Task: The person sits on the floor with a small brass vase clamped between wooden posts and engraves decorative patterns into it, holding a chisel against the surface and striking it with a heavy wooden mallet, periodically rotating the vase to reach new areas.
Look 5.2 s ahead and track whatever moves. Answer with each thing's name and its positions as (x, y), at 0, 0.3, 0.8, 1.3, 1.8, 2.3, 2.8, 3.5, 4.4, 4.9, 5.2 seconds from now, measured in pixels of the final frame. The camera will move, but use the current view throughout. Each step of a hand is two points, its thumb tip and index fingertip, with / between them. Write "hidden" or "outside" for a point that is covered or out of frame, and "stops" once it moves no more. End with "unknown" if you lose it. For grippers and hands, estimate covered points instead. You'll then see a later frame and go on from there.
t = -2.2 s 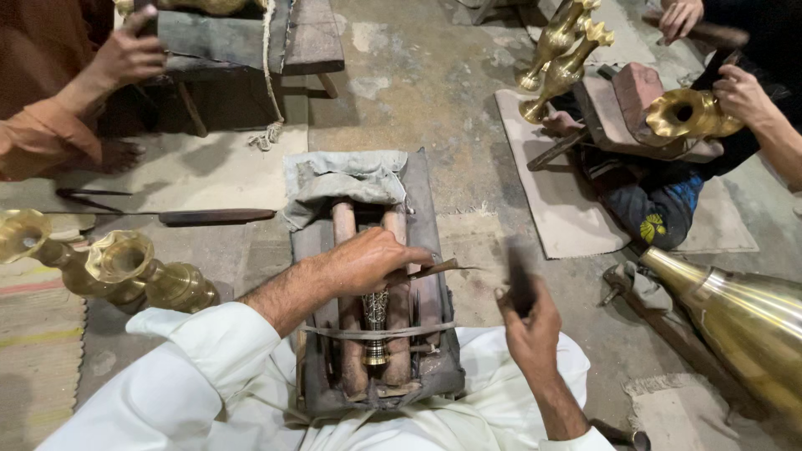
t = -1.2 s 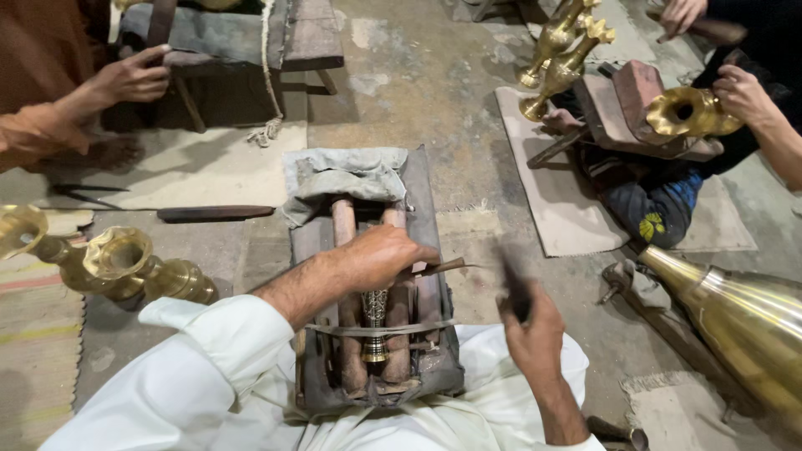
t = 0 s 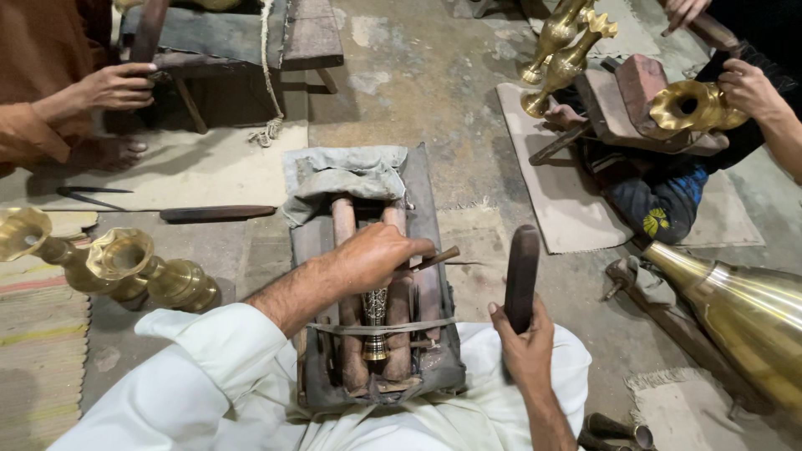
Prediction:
dark wooden mallet stick: (520, 291) (500, 293) (493, 300) (520, 255) (508, 245) (504, 231) (499, 230) (496, 222) (369, 250) (434, 237) (481, 246)
thin metal chisel: (430, 261) (431, 265) (411, 229) (416, 243) (412, 244) (408, 245) (401, 248) (384, 248) (305, 256) (353, 245) (397, 236)
left hand: (405, 276)/(430, 250) (404, 283)/(428, 255) (404, 258)/(405, 224) (403, 267)/(409, 237) (394, 266)/(405, 237) (390, 266)/(401, 237) (387, 266)/(396, 240) (380, 268)/(381, 243) (328, 277)/(317, 256) (362, 273)/(357, 246) (393, 262)/(390, 231)
right hand: (492, 308)/(504, 286) (497, 313)/(510, 284) (476, 328)/(478, 307) (496, 280)/(507, 259) (514, 264)/(511, 232) (517, 254)/(519, 225) (515, 245)/(509, 220) (510, 235)/(497, 202) (367, 284)/(384, 259) (412, 263)/(414, 255) (463, 271)/(463, 257)

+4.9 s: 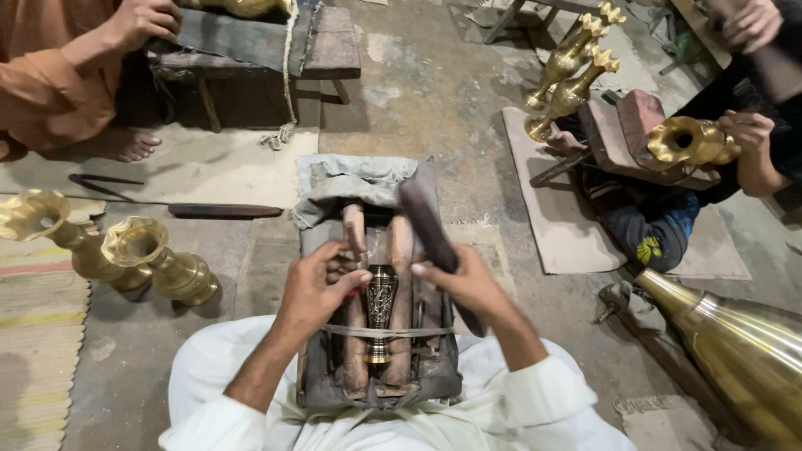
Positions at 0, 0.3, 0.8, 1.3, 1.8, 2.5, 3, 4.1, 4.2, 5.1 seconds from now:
dark wooden mallet stick: (437, 248) (482, 261) (503, 248) (506, 243) (504, 243) (460, 275) (470, 307) (493, 278) (487, 271) (495, 272)
thin metal chisel: (358, 251) (403, 245) (402, 253) (402, 251) (397, 252) (377, 254) (359, 259) (400, 287) (399, 288) (405, 283)
left hand: (366, 278)/(362, 252) (397, 270)/(397, 239) (390, 274)/(398, 246) (393, 273)/(396, 250) (386, 274)/(391, 248) (385, 278)/(376, 256) (372, 285)/(367, 261) (399, 305)/(395, 283) stops
right hand: (415, 272)/(417, 265) (464, 283)/(463, 270) (510, 262)/(501, 233) (514, 255)/(505, 226) (510, 255)/(500, 225) (461, 303)/(469, 288) (456, 312)/(450, 301) (507, 289)/(492, 262) (505, 287)/(494, 259) (509, 281)/(497, 259)

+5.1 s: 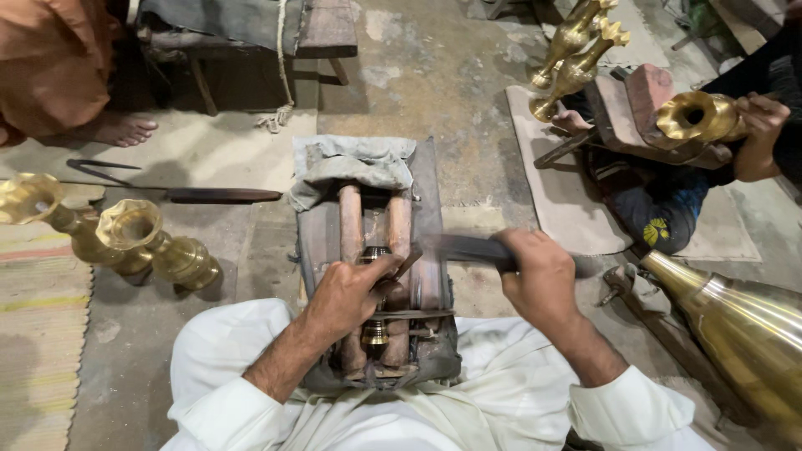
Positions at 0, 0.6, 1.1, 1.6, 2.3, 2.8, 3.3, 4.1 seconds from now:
dark wooden mallet stick: (495, 253) (515, 238) (490, 241) (495, 250) (498, 252) (516, 234) (528, 227) (487, 249)
right hand: (510, 263)/(498, 240) (520, 259)/(517, 231) (491, 260)/(494, 233) (511, 259)/(493, 233) (511, 262)/(499, 237) (502, 254)/(512, 236) (508, 245)/(526, 228) (509, 264)/(495, 234)

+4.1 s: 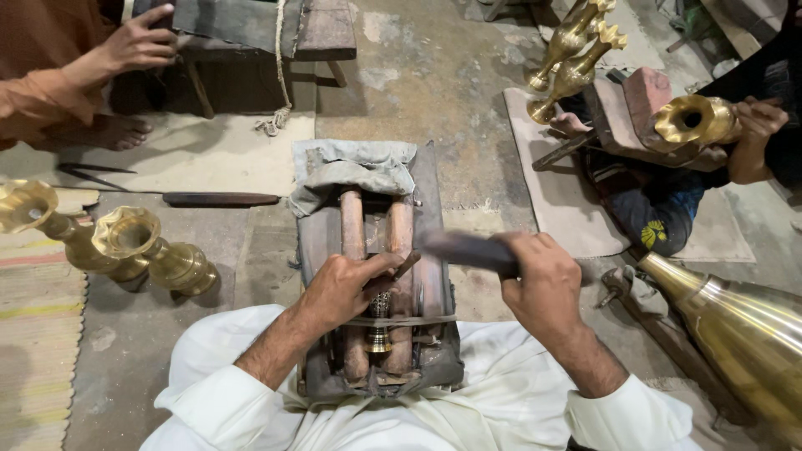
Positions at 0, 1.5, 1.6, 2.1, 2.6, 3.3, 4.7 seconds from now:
dark wooden mallet stick: (489, 254) (511, 263) (506, 251) (506, 267) (497, 260) (490, 281) (501, 265)
thin metal chisel: (402, 267) (405, 274) (405, 273) (410, 264) (415, 265) (370, 236) (411, 272)
left hand: (390, 285)/(398, 259) (390, 288)/(403, 268) (389, 289)/(402, 265) (394, 281)/(406, 258) (397, 283)/(412, 260) (386, 264)/(378, 230) (393, 287)/(411, 263)
right hand: (512, 269)/(497, 240) (525, 278)/(510, 246) (519, 269)/(517, 236) (517, 284)/(507, 253) (524, 274)/(511, 248) (488, 311)/(495, 289) (516, 280)/(514, 249)

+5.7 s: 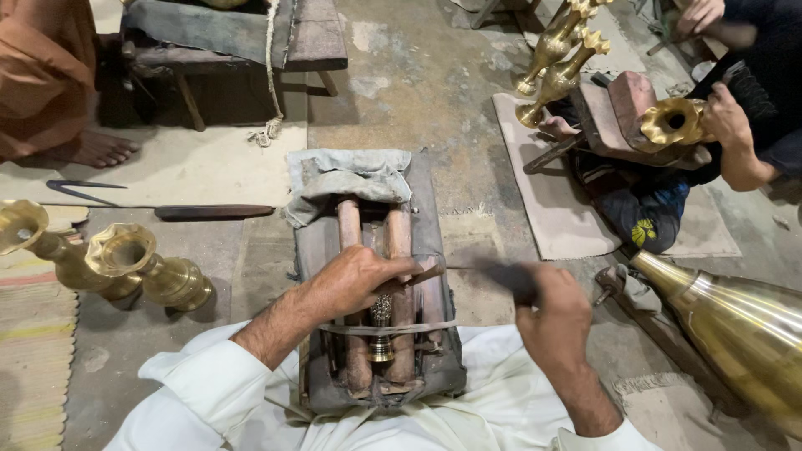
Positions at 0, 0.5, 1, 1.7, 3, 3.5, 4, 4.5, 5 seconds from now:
dark wooden mallet stick: (514, 278) (513, 294) (481, 303) (515, 278) (504, 296) (508, 298) (506, 311) (473, 341) (447, 256)
thin metal chisel: (417, 274) (400, 267) (416, 275) (415, 281) (417, 281) (424, 283) (406, 259) (344, 258) (345, 271)
left hand: (401, 291)/(419, 269) (398, 282)/(412, 264) (399, 289)/(415, 269) (392, 292)/(413, 274) (394, 289)/(416, 276) (393, 288)/(419, 274) (398, 280)/(412, 264) (366, 277)/(354, 261) (374, 277)/(359, 271)
right hand: (523, 295)/(522, 267) (520, 310)/(511, 279) (473, 327)/(483, 311) (514, 294)/(523, 261) (520, 313)/(513, 277) (517, 313)/(518, 287) (519, 331)/(511, 296) (452, 339)/(451, 331) (458, 271)/(447, 239)

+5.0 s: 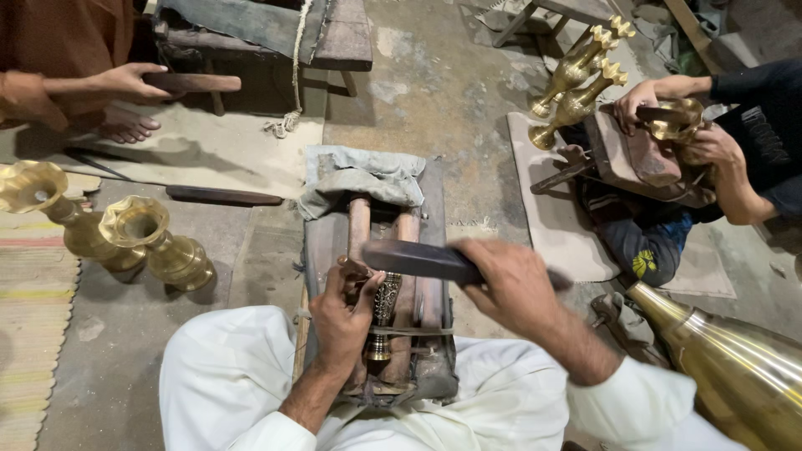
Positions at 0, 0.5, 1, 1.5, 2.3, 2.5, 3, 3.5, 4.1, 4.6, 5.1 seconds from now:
dark wooden mallet stick: (451, 264) (446, 223) (472, 213) (478, 209) (469, 214) (482, 232) (510, 237) (429, 324) (455, 291) (430, 264) (396, 266)
thin metal chisel: (350, 268) (355, 277) (362, 267) (363, 265) (360, 268) (369, 292) (345, 291) (307, 306) (332, 271) (330, 279) (359, 280)
grey holding strap: (385, 331) (385, 331) (385, 331) (385, 331) (385, 331) (385, 331) (385, 331) (375, 332) (380, 290) (381, 294) (377, 300)
left hand: (377, 277)/(363, 269) (381, 275)/(363, 270) (380, 277)/(367, 267) (381, 277)/(365, 265) (381, 279)/(367, 275) (386, 286)/(369, 269) (364, 284)/(359, 274) (318, 338)/(304, 316) (335, 282)/(331, 261) (342, 309)/(341, 286) (350, 296)/(354, 275)
right hand: (460, 280)/(453, 247) (443, 218)/(414, 199) (462, 217)/(449, 200) (461, 213)/(449, 202) (472, 213)/(457, 198) (476, 231)/(454, 217) (489, 235)/(475, 219) (424, 350)/(430, 326) (431, 300)/(437, 304) (406, 298)/(415, 265) (383, 303)/(396, 268)

